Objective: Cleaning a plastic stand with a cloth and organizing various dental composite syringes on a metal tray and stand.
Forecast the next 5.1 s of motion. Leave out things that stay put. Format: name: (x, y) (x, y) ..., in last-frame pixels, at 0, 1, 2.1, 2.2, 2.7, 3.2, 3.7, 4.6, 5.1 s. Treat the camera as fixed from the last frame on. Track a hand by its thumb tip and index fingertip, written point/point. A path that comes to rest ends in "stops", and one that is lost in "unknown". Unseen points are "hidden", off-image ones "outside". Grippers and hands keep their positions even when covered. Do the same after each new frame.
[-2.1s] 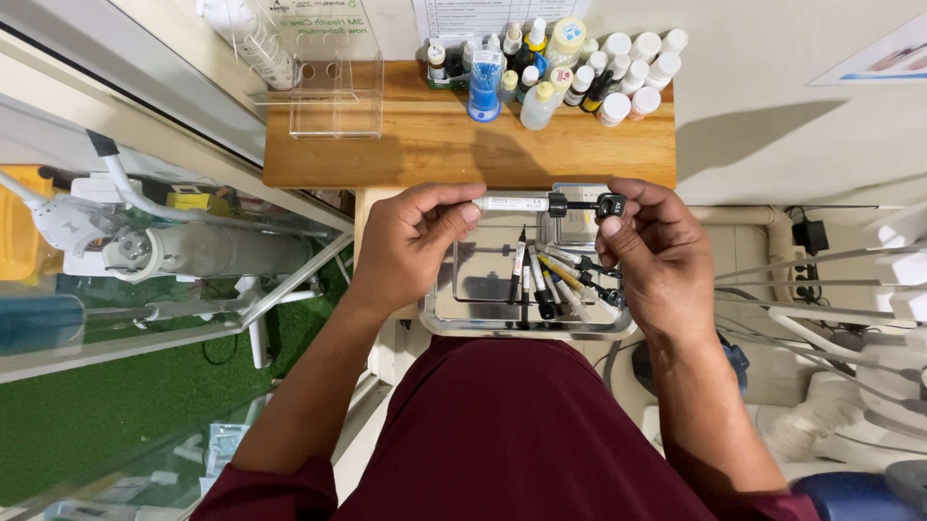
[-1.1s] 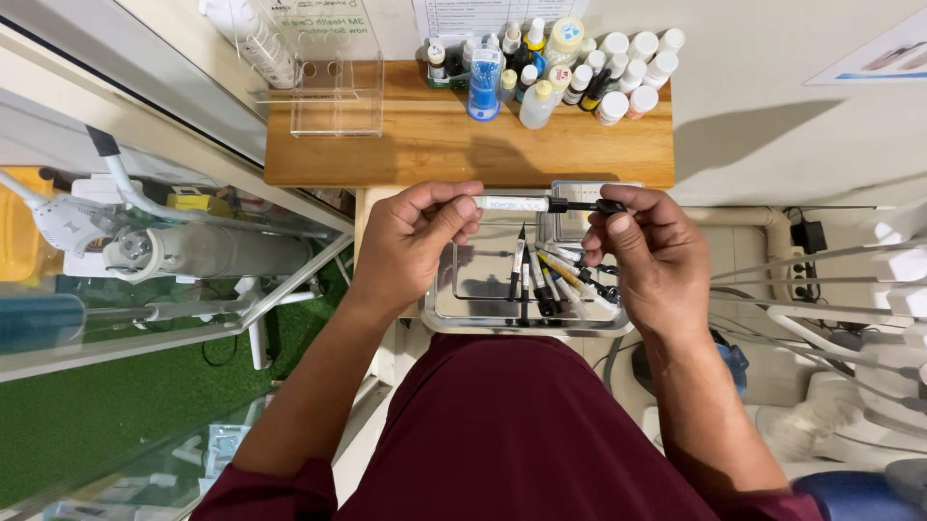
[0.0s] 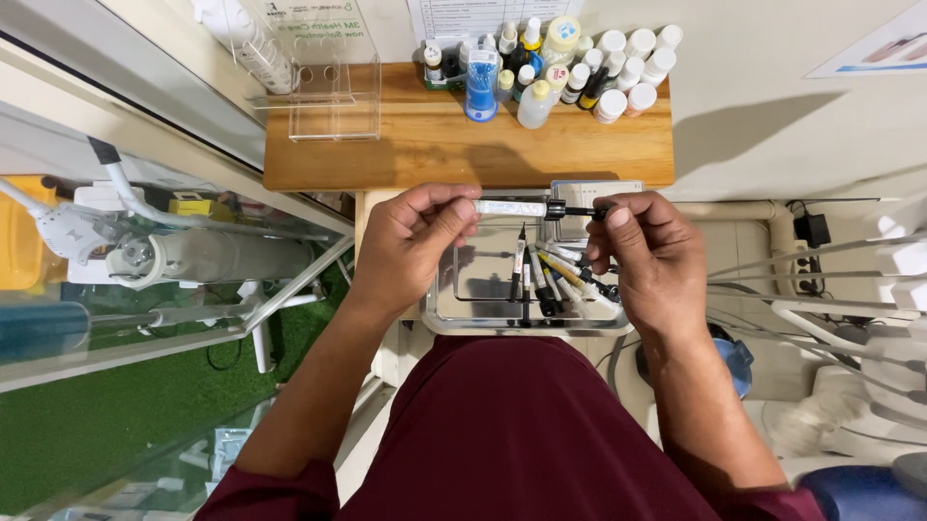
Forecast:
white composite syringe with black screw plunger: (537, 210) (539, 225) (537, 228) (536, 228) (536, 229) (534, 229) (480, 210) outside outside
left hand: (467, 211)/(477, 195) (482, 232)/(488, 207) (479, 235)/(484, 214) (479, 235)/(484, 214) (479, 235)/(484, 212) (477, 236)/(482, 216) (440, 241)/(446, 229) (355, 225)/(363, 214) (303, 156)/(289, 126)
right hand: (616, 210)/(602, 210) (555, 237)/(563, 222) (550, 244)/(558, 224) (550, 244)/(558, 224) (549, 245)/(557, 225) (546, 246)/(554, 226) (490, 209)/(489, 185) outside outside

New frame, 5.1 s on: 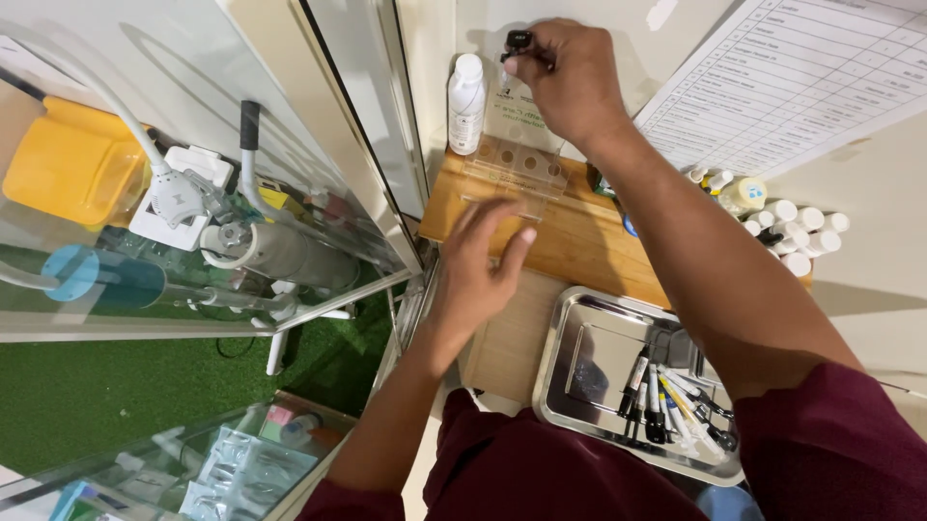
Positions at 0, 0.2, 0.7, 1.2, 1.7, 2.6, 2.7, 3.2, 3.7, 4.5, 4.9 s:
white composite syringe with black screw plunger: (510, 61) (511, 66) (509, 73) (508, 75) (528, 87) stops
black syringe with orange and white label: (636, 378) (636, 378) (636, 378) (636, 378) (636, 378) (625, 347) (636, 338) (672, 343) (685, 328) (676, 322) (672, 321)
left hand: (527, 233)/(519, 203) (529, 211)/(513, 165) (537, 215)/(519, 166) (534, 216)/(518, 167) (561, 284)/(559, 260) (632, 366)/(616, 334) (646, 357)/(632, 323) (676, 356)/(669, 335) (644, 331)/(642, 320) (635, 319)/(636, 305) (632, 322)/(632, 307)
right hand: (510, 61)/(518, 54) (509, 68)/(514, 58) (506, 75)/(515, 69) (508, 82)/(515, 67) (663, 221)/(664, 212) (772, 402)/(774, 393) (734, 399)/(740, 389) (703, 360)/(705, 338) (717, 350)/(721, 332) (706, 346)/(717, 322) (701, 345)/(710, 320)

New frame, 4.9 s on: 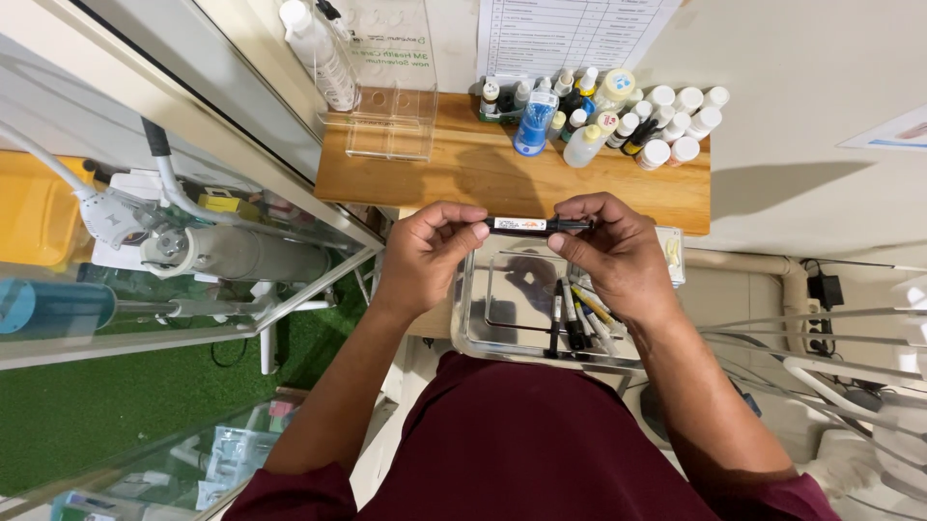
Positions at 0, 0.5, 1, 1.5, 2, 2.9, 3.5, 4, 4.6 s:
black syringe with orange and white label: (526, 224) (542, 233) (539, 233) (540, 235) (549, 235) (550, 221) (547, 223) stops
left hand: (482, 233)/(482, 219) (519, 275)/(524, 246) (530, 280)/(538, 254) (527, 277)/(539, 259) (535, 274)/(552, 255) (513, 238)/(522, 218) stops
right hand: (555, 242)/(560, 214) (567, 218)/(565, 184) (556, 211)/(546, 197) (559, 215)/(551, 201) (569, 216)/(555, 200) (586, 230)/(585, 207) (580, 236)/(579, 217) (574, 246)/(581, 215) (576, 248)/(582, 221)

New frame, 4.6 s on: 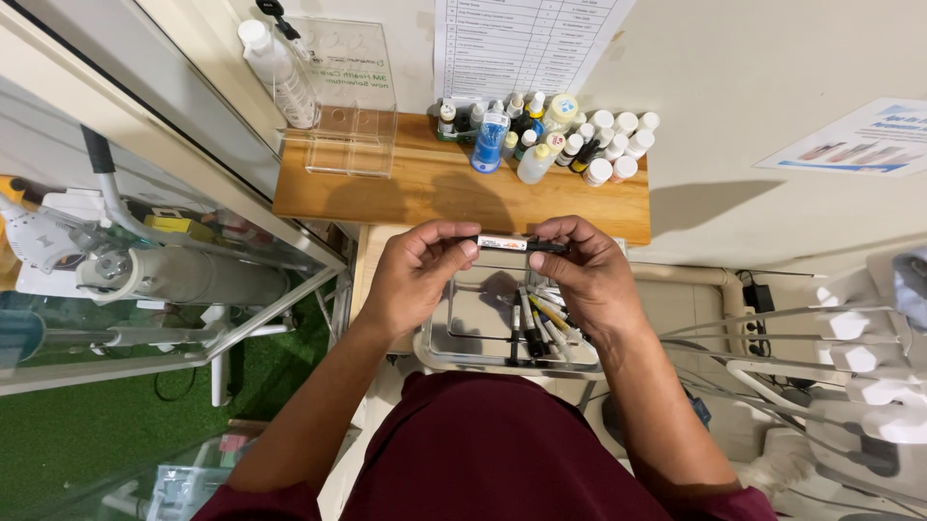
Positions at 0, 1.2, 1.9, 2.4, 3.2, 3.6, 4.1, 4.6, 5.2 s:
black syringe with orange and white label: (508, 243) (506, 242) (501, 241) (490, 237) outside (300, 1) (322, 34) (316, 40) (330, 55)
left hand: (470, 251)/(478, 232) (461, 249)/(470, 234) (461, 256)/(465, 241) (450, 253)/(452, 238) (376, 260)/(372, 243) (355, 273)/(350, 258) (345, 281)/(340, 264) (346, 277)/(342, 260) (384, 273)/(380, 254)
right hand: (534, 260)/(539, 234) (538, 252)/(542, 234) (531, 250)/(533, 231) (520, 247)/(522, 225) outside outside (330, 28)/(320, 13) (323, 43)/(315, 24) (401, 58)/(389, 27)

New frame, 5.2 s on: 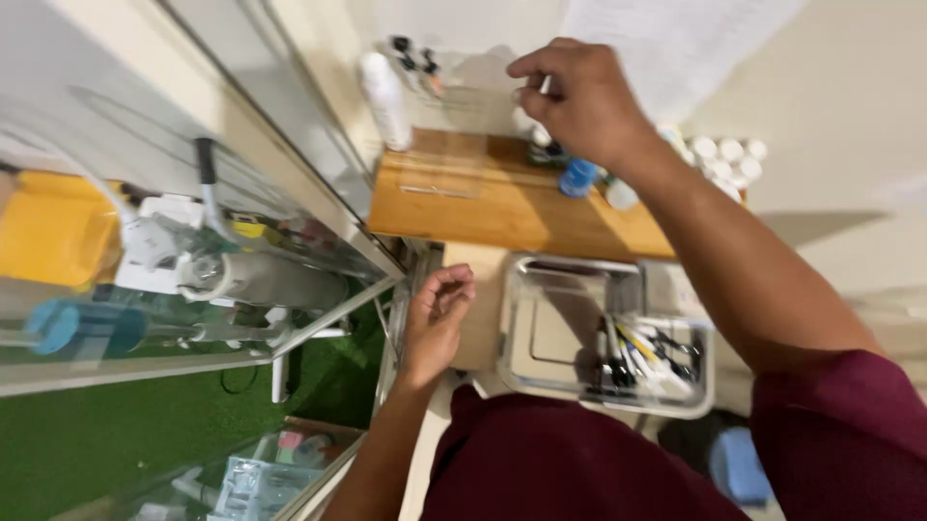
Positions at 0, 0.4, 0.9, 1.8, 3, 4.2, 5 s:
slim black syringe with white label: (601, 349) (601, 349) (588, 342) (593, 299) (622, 291) stops
left hand: (469, 294)/(465, 275) (603, 335)/(602, 317) (591, 360)/(575, 330) (582, 300)/(584, 289) (585, 309)/(585, 283) (588, 296)/(583, 292) (579, 291)/(583, 300)
right hand: (522, 98)/(515, 71) (688, 318)/(688, 312) (613, 362)/(617, 347) (627, 329)/(625, 324) (670, 302)/(662, 302) (673, 302)/(667, 299) (672, 303)/(668, 297)

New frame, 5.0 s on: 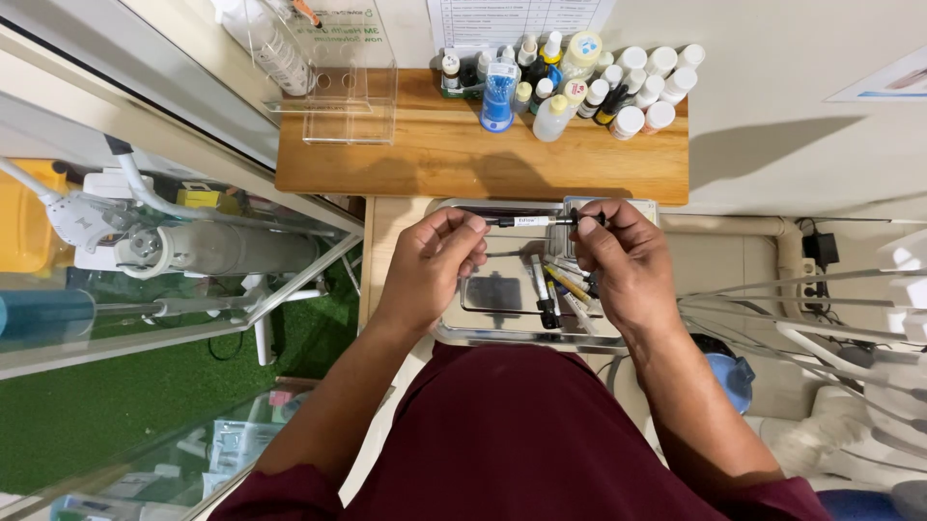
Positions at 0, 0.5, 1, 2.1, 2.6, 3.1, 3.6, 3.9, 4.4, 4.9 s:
slim black syringe with white label: (532, 221) (535, 222) (525, 201) (525, 183) (523, 189) (521, 189) (519, 190) (499, 183) (390, 30) outside
left hand: (477, 224)/(487, 233) (483, 228)/(488, 235) (476, 200)/(484, 198) (483, 192)/(485, 180) (489, 196)/(492, 181) (488, 201)/(489, 184) (485, 203)/(489, 186) (469, 193)/(474, 178) (424, 214)/(443, 201) (383, 225)/(398, 213)
right hand: (586, 226)/(583, 220) (585, 228)/(585, 218) (568, 215)/(574, 193) (570, 198)/(576, 174) (565, 205)/(576, 175) (567, 203)/(573, 177) (566, 200)/(570, 177) (539, 199)/(548, 170) (405, 41)/(405, 13) outside

